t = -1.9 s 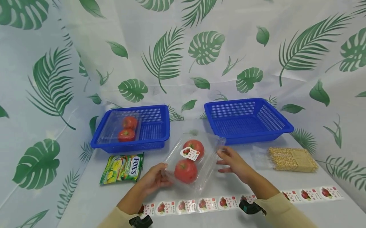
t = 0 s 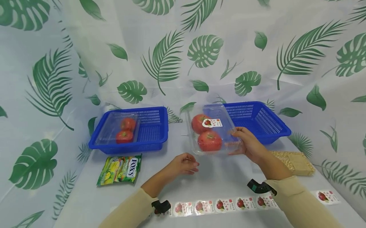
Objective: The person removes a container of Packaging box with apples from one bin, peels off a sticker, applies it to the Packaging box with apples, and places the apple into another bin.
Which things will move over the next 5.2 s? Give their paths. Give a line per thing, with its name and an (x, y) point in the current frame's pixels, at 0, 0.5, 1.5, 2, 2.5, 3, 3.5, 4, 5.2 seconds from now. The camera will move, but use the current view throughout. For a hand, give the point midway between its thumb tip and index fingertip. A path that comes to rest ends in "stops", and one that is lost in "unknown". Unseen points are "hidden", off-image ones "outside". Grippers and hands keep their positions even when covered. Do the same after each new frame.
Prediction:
clear plastic box of two apples: (212, 130) (230, 123) (252, 115) (253, 120) stops
left hand: (202, 163) (215, 141) (220, 133) (219, 134) (219, 135) (219, 135) (219, 136) (219, 135) (196, 135)
right hand: (237, 130) (255, 120) (274, 112) (277, 114) (280, 119) (282, 122) (283, 127) (281, 128) (250, 121)

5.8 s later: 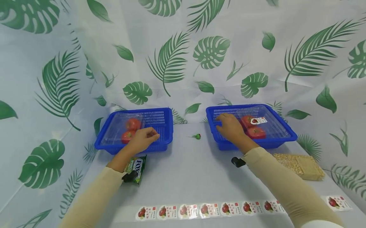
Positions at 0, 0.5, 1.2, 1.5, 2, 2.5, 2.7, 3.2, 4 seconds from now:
left hand: (165, 136) (135, 126) (124, 125) (123, 125) (120, 124) (122, 124) (122, 123) (124, 125) (121, 120)
right hand: (223, 123) (198, 125) (165, 132) (155, 135) (136, 134) (142, 134) (142, 135) (143, 131) (149, 125)

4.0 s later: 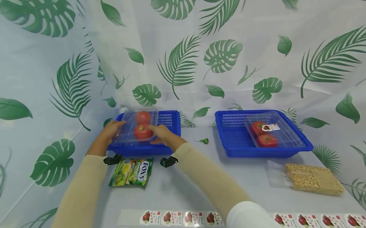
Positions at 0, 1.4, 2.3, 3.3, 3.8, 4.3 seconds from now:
clear plastic box of two apples: (137, 127) (146, 137) (164, 153) (180, 173) (188, 177) (193, 177)
left hand: (130, 121) (128, 122) (147, 142) (159, 165) (164, 182) (172, 188)
right hand: (156, 127) (175, 133) (193, 137) (215, 158) (220, 157) (222, 156)

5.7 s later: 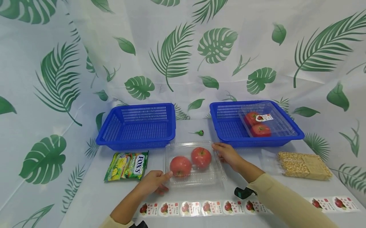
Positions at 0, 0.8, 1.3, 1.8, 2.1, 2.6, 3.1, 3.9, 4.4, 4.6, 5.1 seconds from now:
strip of fruit stickers: (233, 207) (233, 207) (233, 207) (233, 207) (233, 207) (233, 207) (234, 205) (237, 203) (237, 204) (236, 204) (254, 204)
white fruit sticker: (148, 209) (148, 209) (148, 209) (148, 209) (148, 209) (148, 209) (149, 207) (157, 200) (168, 192) (174, 187) (181, 181)
left hand: (174, 176) (176, 176) (176, 176) (162, 182) (149, 196) (144, 209) (145, 207) (152, 198) (166, 188) (171, 187) (179, 182)
right hand: (218, 144) (219, 144) (221, 145) (220, 145) (220, 147) (219, 149) (220, 147) (211, 153) (208, 157) (207, 159) (195, 171)

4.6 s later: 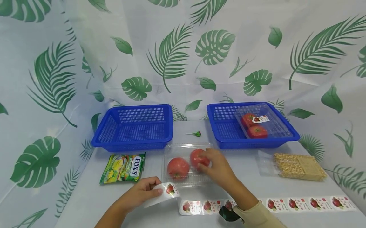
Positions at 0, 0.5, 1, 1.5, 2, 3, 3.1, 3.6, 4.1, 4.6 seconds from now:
strip of fruit stickers: (233, 205) (251, 205) (251, 204) (244, 202) (245, 201) stops
white fruit sticker: (172, 189) (179, 183) (180, 182) (181, 184) (182, 186) (185, 187) (184, 187) hidden hidden hidden
left hand: (169, 190) (177, 184) (182, 180) (185, 184) (188, 187) (186, 187) (185, 187) (181, 189) (173, 192) (167, 203)
right hand: (205, 160) (193, 173) (187, 181) (186, 184) (188, 190) (192, 188) (191, 189) (190, 192) (193, 192) (194, 193)

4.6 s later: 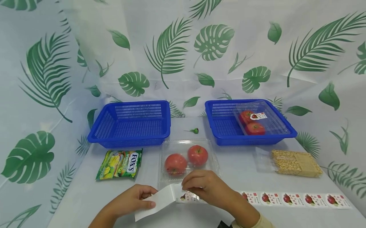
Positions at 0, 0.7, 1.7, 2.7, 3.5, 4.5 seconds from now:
strip of fruit stickers: (245, 197) (248, 197) (227, 195) (230, 197) stops
white fruit sticker: hidden hidden (197, 163) (193, 158) (189, 154) (188, 154)
left hand: (164, 200) (150, 209) (139, 201) (156, 179) (188, 168) (189, 153)
right hand: (192, 190) (193, 182) (204, 156) (199, 149) (195, 145) (194, 147)

